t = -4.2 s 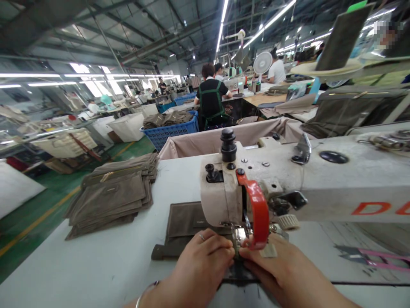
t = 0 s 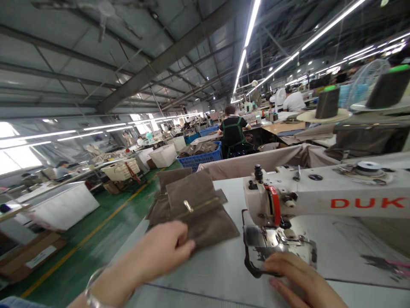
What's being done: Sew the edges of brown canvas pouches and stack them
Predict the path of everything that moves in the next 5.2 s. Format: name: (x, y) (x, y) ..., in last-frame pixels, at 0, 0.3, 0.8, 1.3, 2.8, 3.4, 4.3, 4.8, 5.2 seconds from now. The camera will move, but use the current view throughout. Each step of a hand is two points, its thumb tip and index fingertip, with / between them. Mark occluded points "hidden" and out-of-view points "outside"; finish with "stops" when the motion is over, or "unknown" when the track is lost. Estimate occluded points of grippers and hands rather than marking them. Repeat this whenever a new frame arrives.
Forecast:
brown canvas zip pouch: (200, 212) (229, 267) (236, 278) (261, 303) (233, 248) (236, 243) (237, 247) stops
left hand: (187, 235)/(183, 239) (241, 270)/(239, 255) (243, 275)/(247, 275) (259, 303)/(263, 281) (251, 221)/(252, 220) (259, 242)/(269, 240) (262, 246)/(273, 246) (272, 265)/(272, 252) (269, 272)/(277, 262)

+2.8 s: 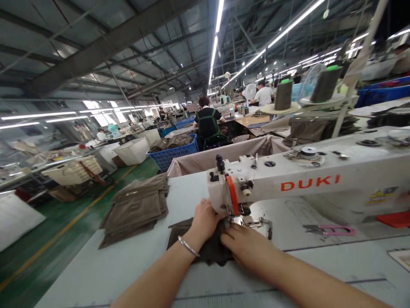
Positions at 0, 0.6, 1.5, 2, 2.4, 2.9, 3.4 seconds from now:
left hand: (221, 212)/(222, 211) (226, 231)/(236, 228) (229, 234)/(238, 233) (236, 251)/(237, 239) (233, 259)/(241, 247) (236, 255)/(243, 252) (238, 258)/(242, 260)
right hand: (229, 247)/(225, 248) (241, 257)/(233, 258) (239, 251)/(234, 259) (274, 241)/(259, 239) (251, 254)/(245, 254) (244, 264)/(245, 274) (248, 257)/(247, 268)

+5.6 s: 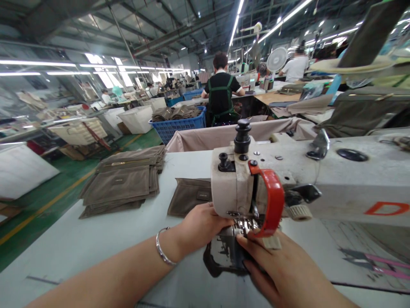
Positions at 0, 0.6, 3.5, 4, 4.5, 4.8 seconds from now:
brown canvas zip pouch: hidden (189, 233) (210, 266) (212, 243) (213, 223) (214, 220)

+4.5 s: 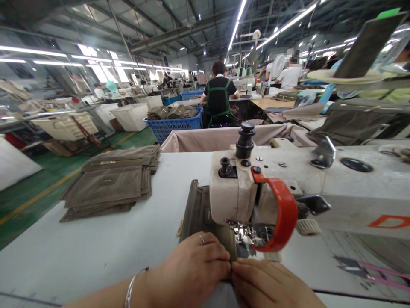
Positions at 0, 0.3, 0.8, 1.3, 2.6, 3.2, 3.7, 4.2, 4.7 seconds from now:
brown canvas zip pouch: (208, 229) (209, 226) (209, 227) (207, 227) (193, 274) (195, 275) (195, 240) (197, 221) (195, 231)
left hand: (230, 274)/(232, 277) (223, 257)/(227, 265) (229, 255)/(230, 263) (228, 262)/(236, 266) (227, 304)/(234, 288) outside/(239, 298) (227, 274)/(240, 263) (220, 254)/(227, 246) (234, 264)/(237, 263)
right hand: (250, 283)/(230, 277) (252, 271)/(235, 266) (251, 277)/(235, 273) (254, 275)/(232, 263) (255, 279)/(239, 286) (250, 287)/(238, 291) (258, 268)/(235, 254) (259, 250)/(251, 242) (249, 264)/(235, 261)

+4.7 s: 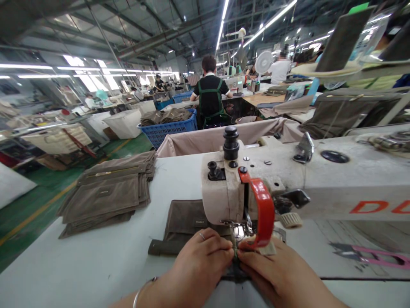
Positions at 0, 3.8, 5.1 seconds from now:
brown canvas zip pouch: (104, 190) (90, 191) hidden
left hand: (235, 261)/(239, 260) (85, 193)/(91, 202) unknown

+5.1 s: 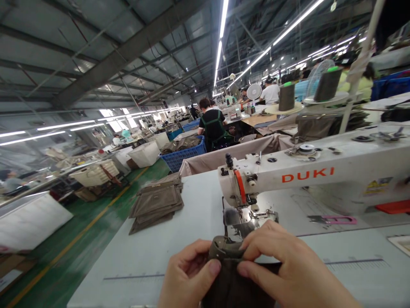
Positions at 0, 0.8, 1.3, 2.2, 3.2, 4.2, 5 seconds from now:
brown canvas zip pouch: (234, 278) (212, 280) (220, 226) (218, 229) (218, 227) (219, 216) (216, 206)
left hand: (222, 262)/(222, 251) (225, 262)/(225, 261) (233, 205)/(235, 200) (238, 223)/(245, 220) (245, 245)/(252, 234) (243, 239)/(251, 236) (239, 216)/(244, 215)
right hand: (245, 265)/(246, 269) (242, 292)/(224, 302) (247, 229)/(245, 234) (250, 238)/(242, 238) (253, 249)/(250, 256) (259, 236)/(245, 232) (256, 232)/(246, 226)

